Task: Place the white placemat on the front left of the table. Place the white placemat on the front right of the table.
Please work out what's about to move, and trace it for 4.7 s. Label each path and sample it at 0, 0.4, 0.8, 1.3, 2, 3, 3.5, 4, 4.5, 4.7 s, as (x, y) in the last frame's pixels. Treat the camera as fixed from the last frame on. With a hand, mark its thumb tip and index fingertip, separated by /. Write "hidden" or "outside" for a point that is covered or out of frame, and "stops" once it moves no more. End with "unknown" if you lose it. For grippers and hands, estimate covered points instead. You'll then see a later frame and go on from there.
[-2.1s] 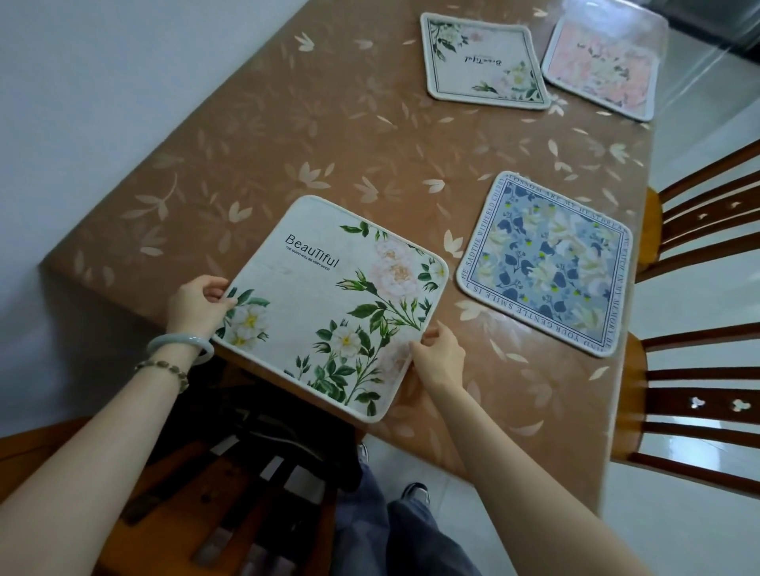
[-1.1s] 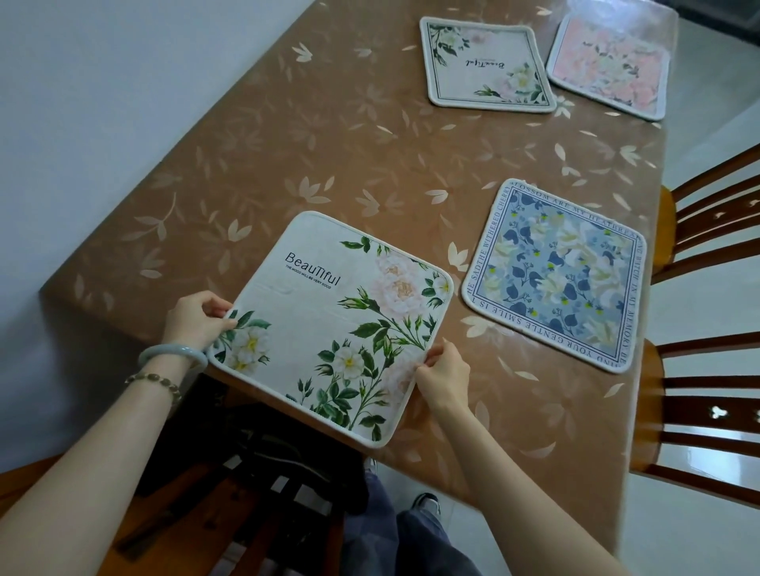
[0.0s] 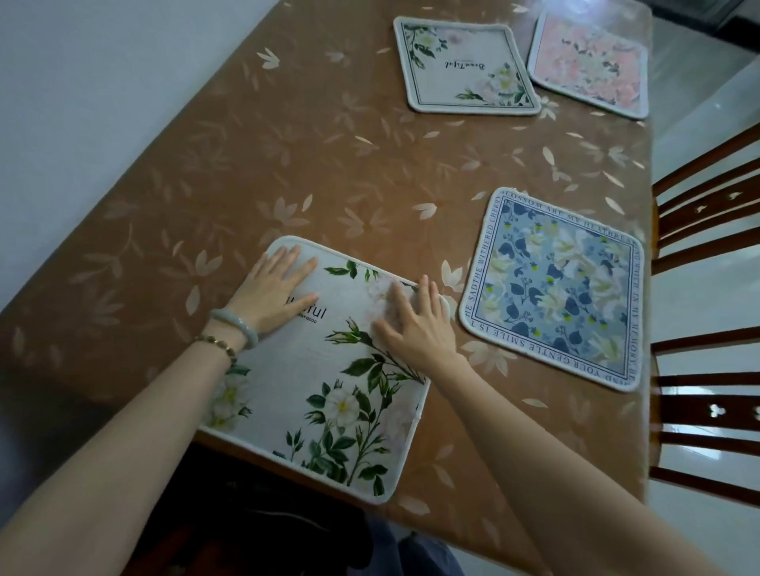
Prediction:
left hand: (315, 293)/(313, 254) (289, 319)/(285, 275) (283, 429)/(262, 360) (274, 322)/(250, 285) unknown
right hand: (375, 317)/(395, 278) (385, 333)/(413, 297) (314, 452)/(342, 391) (375, 346)/(399, 310) unknown

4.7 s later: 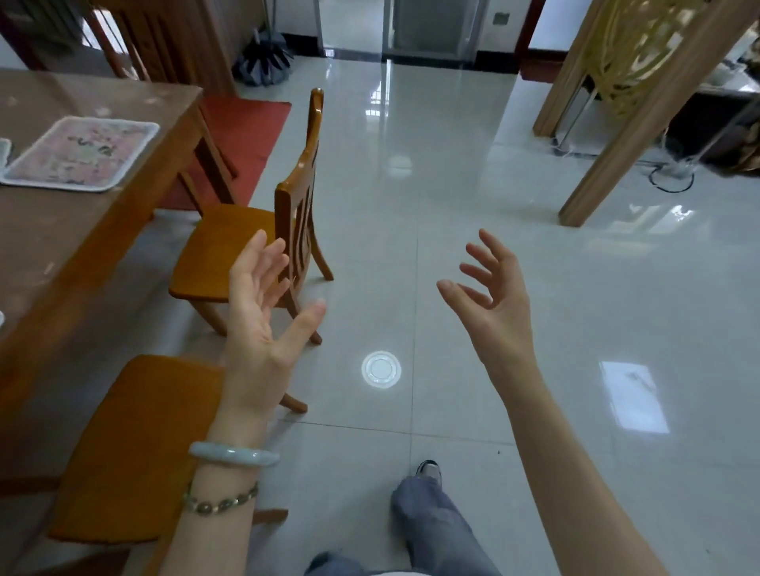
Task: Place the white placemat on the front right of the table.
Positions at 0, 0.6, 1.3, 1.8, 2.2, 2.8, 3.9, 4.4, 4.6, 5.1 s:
left hand: (324, 297)/(270, 231) (400, 150)/(359, 110) (369, 10)/outside outside outside outside outside outside outside outside
right hand: (439, 281)/(480, 229) (487, 142)/(504, 108) (432, 8)/outside outside outside outside outside outside outside outside

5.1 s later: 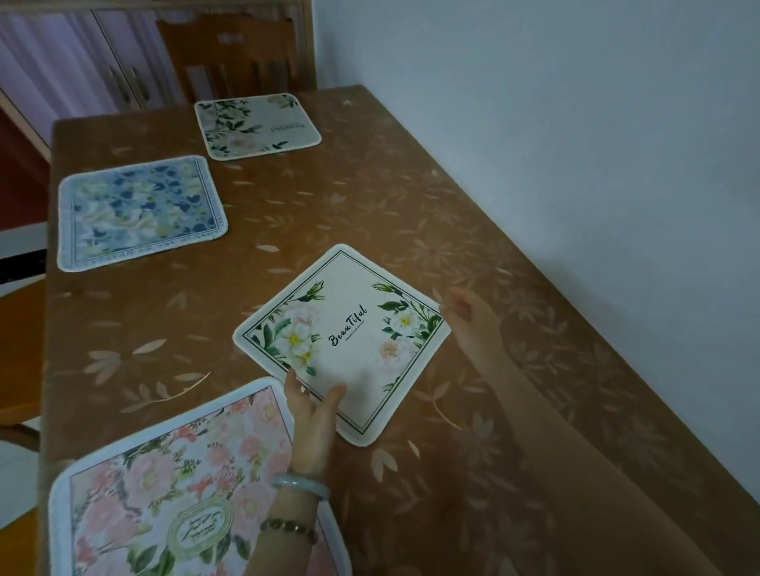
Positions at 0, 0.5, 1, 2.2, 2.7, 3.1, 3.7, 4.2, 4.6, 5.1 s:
white floral placemat with black border: (346, 336) (346, 336) (350, 330) outside outside stops
left hand: (342, 384)/(302, 356) (315, 379)/(308, 366) (290, 367)/(288, 359) outside outside outside outside (467, 539)/(428, 488) (461, 541)/(418, 489) outside/(405, 534)
right hand: (441, 307)/(443, 294) (415, 288)/(422, 298) (415, 279)/(415, 286) (613, 506)/(609, 507) (605, 533)/(602, 535) (601, 540)/(608, 554) (607, 544)/(596, 533) (466, 519)/(451, 466) (471, 507)/(461, 452) (517, 490)/(513, 444)

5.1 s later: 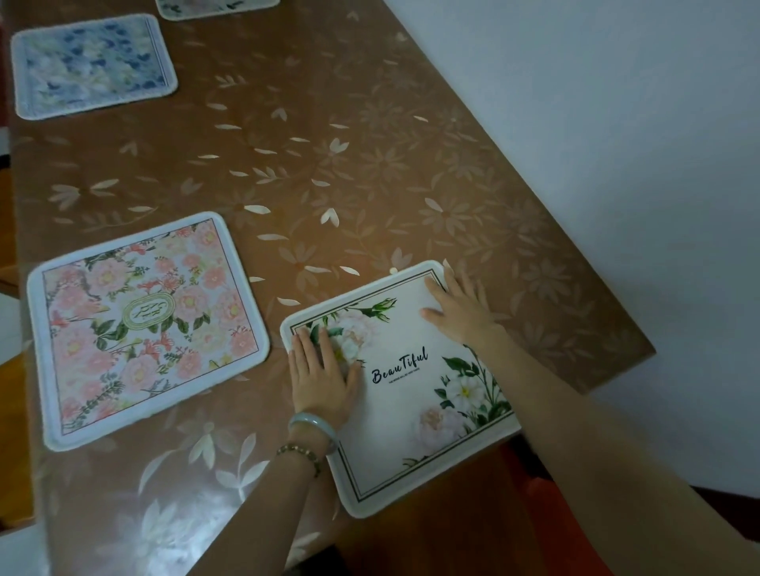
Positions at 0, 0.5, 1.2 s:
left hand: (357, 357)/(318, 327) (396, 432)/(358, 416) (393, 464)/(367, 417)
right hand: (423, 307)/(428, 277) (453, 395)/(465, 355) (408, 450)/(423, 400)

